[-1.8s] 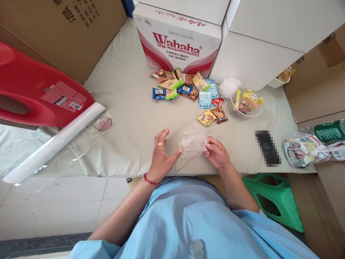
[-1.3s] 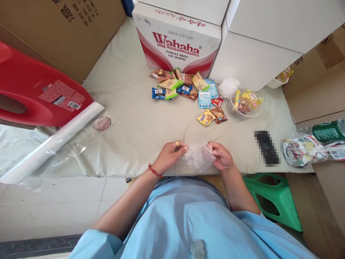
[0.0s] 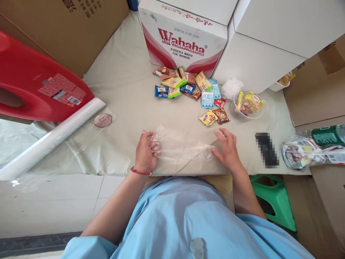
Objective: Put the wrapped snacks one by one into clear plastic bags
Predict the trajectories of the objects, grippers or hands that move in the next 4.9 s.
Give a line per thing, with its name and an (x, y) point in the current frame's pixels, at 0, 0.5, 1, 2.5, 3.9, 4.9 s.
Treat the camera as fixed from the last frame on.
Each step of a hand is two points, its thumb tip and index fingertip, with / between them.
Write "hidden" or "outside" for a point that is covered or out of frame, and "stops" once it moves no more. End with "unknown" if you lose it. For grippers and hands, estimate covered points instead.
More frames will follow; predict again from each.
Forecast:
green-edged wafer packet: (174, 93) (174, 93) (174, 93) (174, 93) (184, 142) (182, 142)
left hand: (146, 126)/(153, 135) (137, 127)/(147, 134) (160, 146)/(165, 149) (168, 145)/(168, 130) (164, 149)/(166, 134) (164, 150)/(163, 135)
right hand: (211, 148)/(212, 134) (219, 135)/(215, 142) (212, 138)/(213, 147) (192, 99)/(191, 92) (185, 152)/(180, 140) (186, 152)/(179, 139)

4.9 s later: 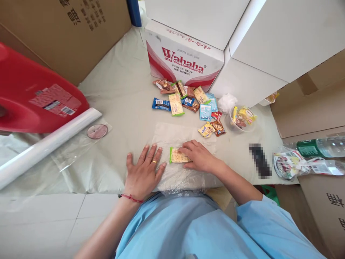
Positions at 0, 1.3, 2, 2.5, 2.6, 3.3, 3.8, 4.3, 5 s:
clear plastic bag: (183, 157) (183, 157) (183, 157) (183, 157) (183, 157) (184, 158) (178, 145) stops
red snack packet: (216, 115) (216, 115) (213, 136) (183, 154) (182, 154) (184, 154) stops
left hand: (163, 163)/(163, 147) (164, 163)/(160, 145) (164, 163)/(160, 146) (164, 164)/(162, 146) (165, 163)/(162, 146) (156, 187)/(161, 165) (133, 133)/(132, 132) (185, 156)/(188, 148) (184, 157)/(186, 148)
right hand: (185, 165)/(178, 151) (218, 116)/(220, 110) (218, 132)/(215, 133) (182, 149)/(182, 142) (178, 160)/(178, 147) (199, 186)/(193, 183) (202, 146)/(201, 148) (204, 144)/(203, 142) (184, 133)/(184, 131)

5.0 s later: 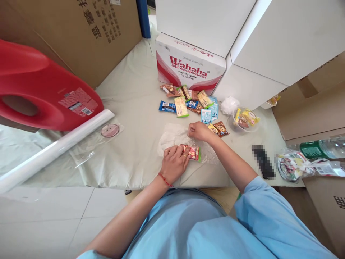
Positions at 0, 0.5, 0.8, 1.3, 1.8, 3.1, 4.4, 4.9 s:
clear plastic bag: (184, 144) (188, 152) (185, 154) (183, 154) (188, 153) (184, 148) (241, 119) (244, 122)
green-edged wafer packet: (189, 153) (184, 154) (182, 155) (181, 155) (184, 152) (184, 148) (241, 119) (244, 122)
red snack packet: (191, 153) (186, 149) (180, 153) (179, 153) (183, 151) hidden hidden hidden
left hand: (189, 155)/(190, 147) (181, 157)/(183, 157) (156, 155)/(162, 154) (162, 157)/(161, 157) (189, 169)/(191, 156) (157, 167)/(162, 164) (155, 161)/(159, 160) (158, 156)/(162, 156)
right hand: (189, 134)/(189, 131) (191, 161)/(180, 154) (187, 164)/(174, 158) (185, 164)/(173, 159) (203, 153)/(199, 147) (176, 157)/(172, 154) (243, 110)/(239, 110) (231, 95)/(230, 97)

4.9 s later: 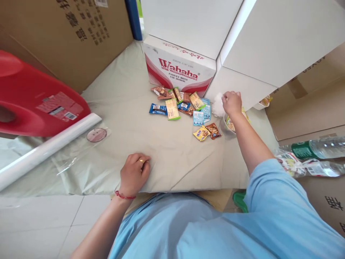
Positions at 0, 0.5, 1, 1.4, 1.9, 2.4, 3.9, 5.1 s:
clear plastic bag: (219, 101) (175, 157) (173, 167) (173, 168) (176, 141) (189, 142) (186, 144) (186, 142)
yellow snack packet: (202, 134) (202, 134) (198, 126) (184, 118) (186, 120) stops
brown snack packet: (213, 131) (213, 131) (208, 121) (203, 118) (196, 114) stops
light blue snack packet: (198, 118) (198, 118) (198, 118) (183, 105) stops
light blue snack packet: (206, 111) (206, 111) (206, 111) (203, 104) stops
left hand: (146, 161)/(151, 160) (175, 164)/(172, 159) (170, 167)/(172, 167) (170, 167)/(173, 167) (175, 142)/(171, 145) (179, 136)/(175, 138) (181, 146)/(181, 136) (181, 143)/(178, 138)
right hand: (222, 97)/(221, 99) (181, 157)/(181, 158) (200, 126)/(210, 117) (183, 114)/(190, 105) (180, 150)/(180, 142) (192, 139)/(190, 138) (193, 138)/(194, 142) (192, 137)/(191, 139)

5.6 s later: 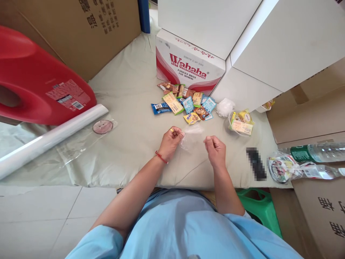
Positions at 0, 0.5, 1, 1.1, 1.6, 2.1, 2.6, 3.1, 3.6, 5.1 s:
clear plastic bag: (193, 139) (190, 129) (190, 138) (194, 138) (188, 138) (198, 139) (196, 142) (185, 148) (190, 149) (187, 145)
left hand: (187, 134)/(181, 135) (181, 130)/(174, 132) (177, 128)/(170, 129) (179, 129)/(172, 130) (190, 142)/(183, 130) (175, 128)/(171, 129) (183, 134)/(178, 136) (168, 135)/(165, 140) (175, 142)/(166, 134) (172, 139)/(175, 132)
right hand: (205, 137)/(203, 141) (202, 137)/(203, 138) (203, 157)/(202, 160) (216, 147)/(213, 150) (193, 129)/(193, 130) (212, 152)/(213, 155) (208, 135)/(213, 124) (196, 133)/(197, 135) (208, 133)/(210, 137) (203, 145)/(200, 144)

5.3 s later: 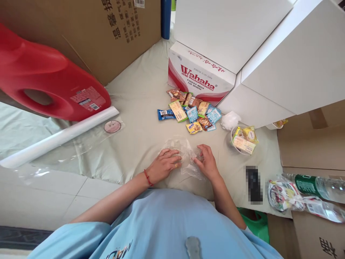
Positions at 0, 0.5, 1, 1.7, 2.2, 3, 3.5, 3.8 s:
left hand: (172, 163)/(180, 167) (179, 162)/(178, 158) (161, 161)/(176, 149) (174, 173)/(180, 166) (156, 181)/(159, 179) (172, 155)/(174, 141) (166, 152)/(169, 139) (166, 152)/(168, 139)
right hand: (195, 157)/(196, 148) (202, 152)/(201, 154) (205, 159)/(202, 157) (200, 154)/(199, 148) (207, 145)/(205, 140) (203, 170)/(199, 162) (185, 126)/(186, 118) (178, 116)/(181, 113)

